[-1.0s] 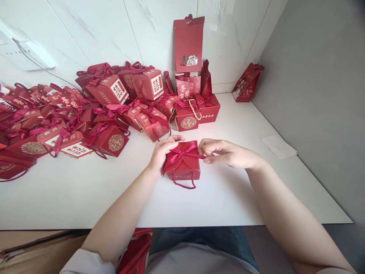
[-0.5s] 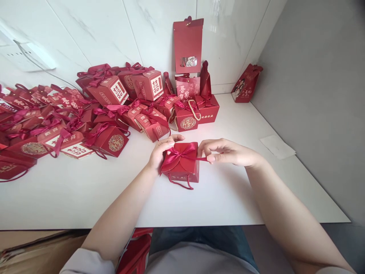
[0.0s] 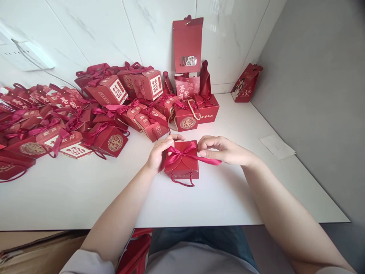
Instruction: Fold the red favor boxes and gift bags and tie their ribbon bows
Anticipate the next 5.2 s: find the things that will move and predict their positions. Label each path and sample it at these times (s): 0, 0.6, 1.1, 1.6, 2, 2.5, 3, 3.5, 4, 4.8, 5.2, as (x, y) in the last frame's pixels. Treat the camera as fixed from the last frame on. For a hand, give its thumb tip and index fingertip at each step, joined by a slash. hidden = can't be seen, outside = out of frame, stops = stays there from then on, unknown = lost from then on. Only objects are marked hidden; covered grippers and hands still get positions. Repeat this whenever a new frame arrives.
red favor box with ribbon bow and cord handle: (182, 161) (186, 165) (186, 163) (184, 162) (186, 165) (186, 165) (186, 164) (191, 149) (183, 136) (181, 130) (182, 127)
left hand: (172, 140)/(170, 156) (182, 145)/(177, 158) (184, 148)/(173, 157) (181, 145)/(172, 155) (182, 149)/(175, 159) (178, 142)/(173, 159) (178, 155)/(182, 145) (185, 169)/(184, 138) (181, 150)/(168, 121) (163, 134)/(174, 129) (162, 136)/(167, 123)
right hand: (199, 152)/(205, 156) (196, 153)/(202, 158) (196, 151)/(203, 160) (196, 148)/(203, 158) (195, 142)/(202, 160) (193, 142)/(202, 159) (195, 146)/(197, 156) (207, 126)/(197, 132) (203, 141)/(196, 120) (199, 140)/(197, 120) (195, 144)/(206, 118)

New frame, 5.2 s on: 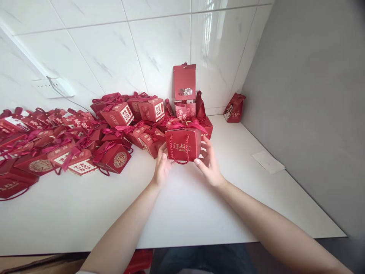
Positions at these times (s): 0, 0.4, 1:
red favor box with ribbon bow and cord handle: (183, 145) (177, 143) (176, 142)
left hand: (166, 153)/(170, 142) (168, 152)/(172, 145) (154, 148)/(179, 154)
right hand: (194, 160)/(203, 137) (192, 163)/(196, 142) (186, 170)/(194, 141)

